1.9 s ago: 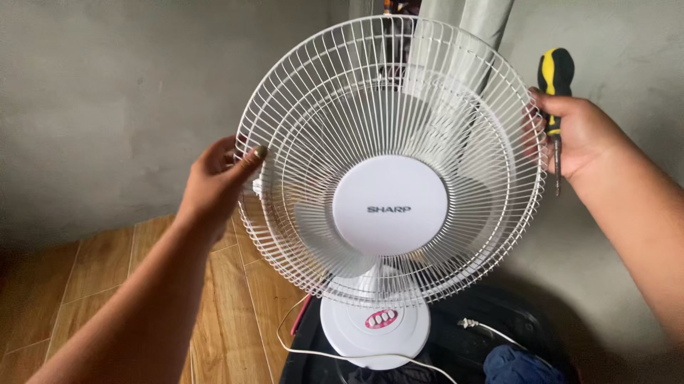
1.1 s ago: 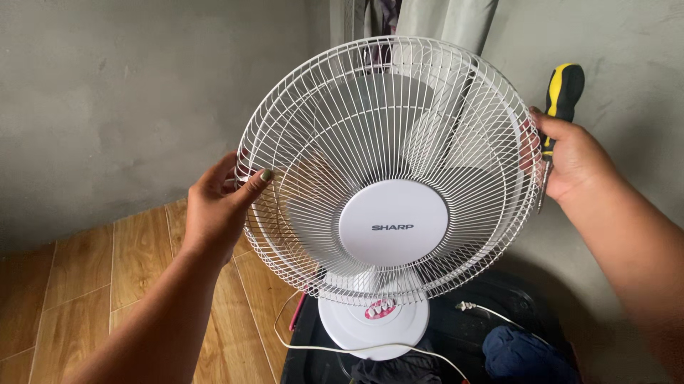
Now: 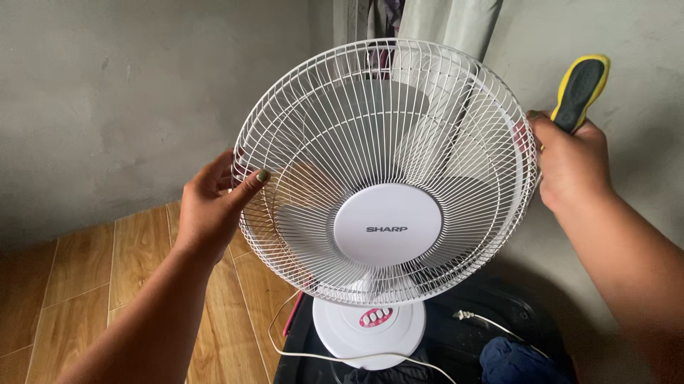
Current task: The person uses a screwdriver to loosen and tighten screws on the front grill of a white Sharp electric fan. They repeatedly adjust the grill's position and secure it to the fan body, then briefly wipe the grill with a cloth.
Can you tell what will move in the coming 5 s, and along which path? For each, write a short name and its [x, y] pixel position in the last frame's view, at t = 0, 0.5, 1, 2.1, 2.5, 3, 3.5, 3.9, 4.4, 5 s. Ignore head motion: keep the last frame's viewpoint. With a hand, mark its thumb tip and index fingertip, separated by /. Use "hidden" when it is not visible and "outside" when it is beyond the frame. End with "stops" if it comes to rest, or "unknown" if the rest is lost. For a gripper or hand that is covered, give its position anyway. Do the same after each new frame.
white wire front fan grill with Sharp logo: [387, 207] [389, 208] [388, 205] [386, 207] [390, 210] [394, 209] [395, 210] [396, 208] [396, 210] [410, 212]
yellow and black screwdriver: [568, 117] [557, 114] [554, 112] [520, 115] [467, 62] [386, 65] [392, 64] [393, 61] [395, 62] [242, 94]
left hand: [265, 174]/[246, 150] [274, 170]/[242, 144] [273, 165]/[244, 143] [275, 163]/[241, 145] [274, 163]/[244, 144] [284, 171]/[248, 148] [303, 262]/[281, 235] [308, 261]/[292, 239] [306, 260]/[289, 239] [312, 263]/[296, 240]
right hand: [532, 117]/[530, 116] [525, 112]/[526, 119] [522, 108]/[522, 114] [489, 123]/[493, 98] [438, 95]/[449, 66] [379, 102]/[369, 63] [383, 104]/[376, 67] [382, 102]/[376, 65] [381, 99]/[378, 56] [224, 56]/[242, 67]

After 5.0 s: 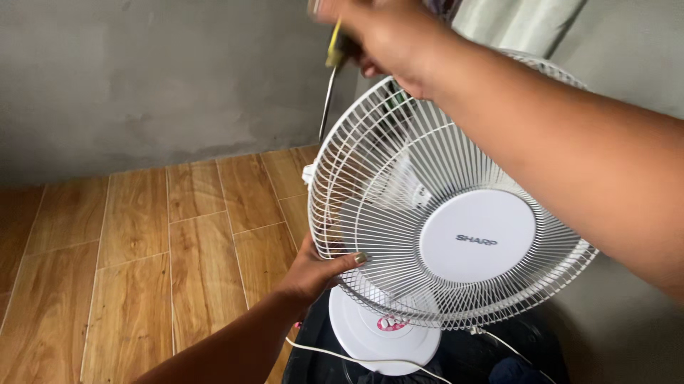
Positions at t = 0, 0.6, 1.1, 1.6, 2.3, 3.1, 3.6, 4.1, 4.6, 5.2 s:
yellow and black screwdriver: [335, 60] [315, 89] [316, 88] [329, 90] [323, 90] [326, 88] [327, 89] [322, 91] [320, 89] [316, 88]
right hand: [331, 12]/[341, 29] [302, 95]/[313, 55] [301, 64]/[303, 36] [309, 39]/[325, 32] [312, 43]/[311, 42] [300, 36]/[326, 40] [310, 27]/[315, 32] [298, 32]/[316, 34] [297, 30]/[308, 33] [296, 16]/[293, 24]

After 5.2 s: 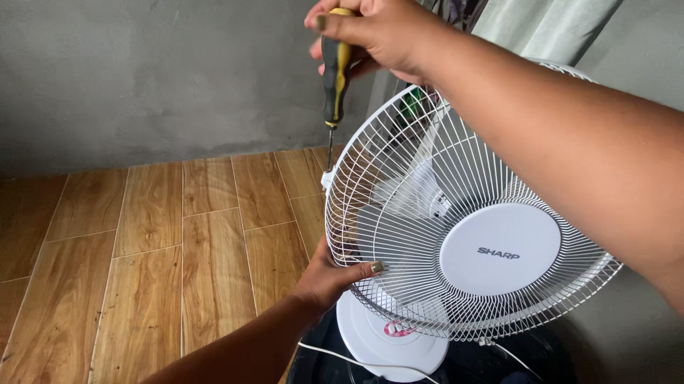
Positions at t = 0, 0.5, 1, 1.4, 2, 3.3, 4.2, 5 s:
right hand: [318, 16]/[315, 25] [322, 16]/[309, 18] [334, 25]/[321, 15] [317, 30]/[336, 34] [324, 22]/[342, 34] [319, 33]/[348, 34] [322, 7]/[337, 29] [319, 16]/[344, 29]

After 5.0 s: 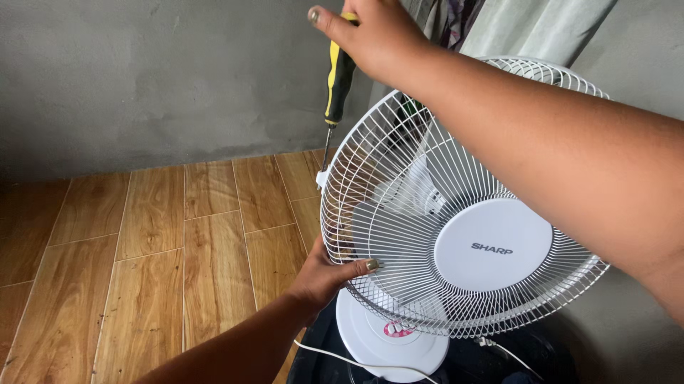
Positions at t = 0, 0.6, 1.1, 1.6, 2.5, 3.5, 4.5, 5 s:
white wire front fan grill with Sharp logo: [487, 229] [488, 232] [490, 231] [489, 229] [468, 221] [488, 240] [494, 239] [494, 239]
yellow and black screwdriver: [338, 90] [317, 90] [336, 87] [438, 113] outside [457, 36] [379, 97] [680, 73]
left hand: [374, 267]/[346, 226] [374, 266]/[344, 230] [375, 266]/[343, 229] [370, 267]/[336, 230] [290, 242]/[289, 233] [310, 233]/[321, 227] [323, 229]/[326, 216] [285, 163]/[281, 154]
right hand: [316, 21]/[340, 33] [304, 33]/[302, 26] [314, 26]/[337, 23] unknown

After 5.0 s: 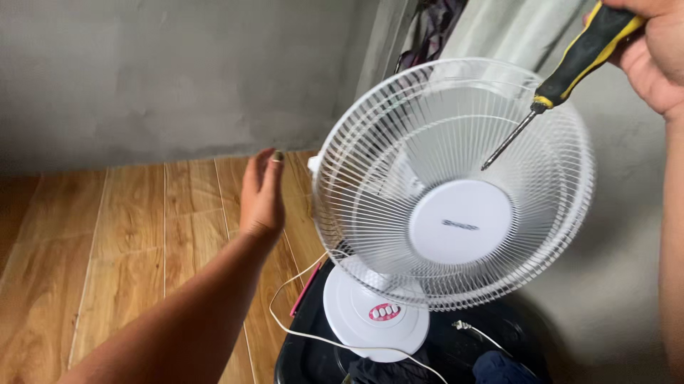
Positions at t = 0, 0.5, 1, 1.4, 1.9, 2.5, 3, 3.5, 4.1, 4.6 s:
yellow and black screwdriver: [562, 81] outside [610, 322] [552, 343] [532, 375] outside outside stops
left hand: [278, 155]/[272, 150] [302, 194]/[285, 182] [343, 321]/[315, 324] [371, 347]/[347, 339] [403, 351]/[375, 339] [406, 341]/[377, 330] [320, 294]/[309, 296] [343, 238]/[313, 218] [359, 253]/[343, 215] [342, 231]/[330, 219]
right hand: outside [664, 127]/[659, 124] [580, 271]/[581, 269] [551, 329]/[546, 338] [524, 367]/[523, 373] outside [537, 272]/[535, 272] unknown

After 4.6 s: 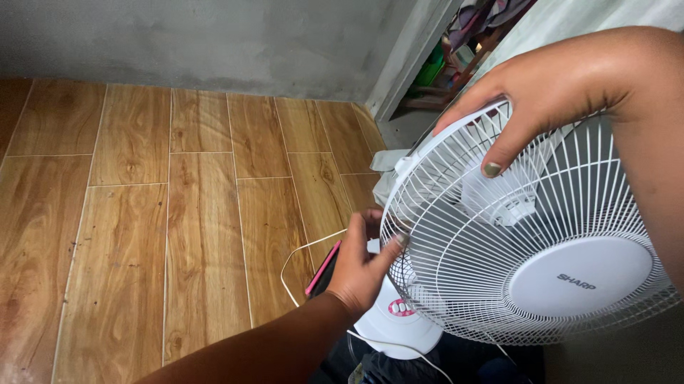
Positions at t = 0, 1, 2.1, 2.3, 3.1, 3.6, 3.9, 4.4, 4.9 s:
white wire front fan grill with Sharp logo: [564, 257] [564, 256] [559, 242] [559, 246] [588, 254] [576, 254] [575, 253] [562, 248] [518, 224]
left hand: [405, 240]/[385, 217] [376, 210]/[376, 206] [366, 240]/[389, 261] [360, 239]/[386, 249] [357, 238]/[370, 237] [356, 235]/[362, 247] [350, 238]/[363, 251] [342, 241]/[355, 249] [352, 240]/[351, 227]
right hand: [488, 173]/[443, 137] [483, 176]/[442, 134] outside outside [662, 139]/outside [674, 148]/outside outside outside [637, 129]/outside

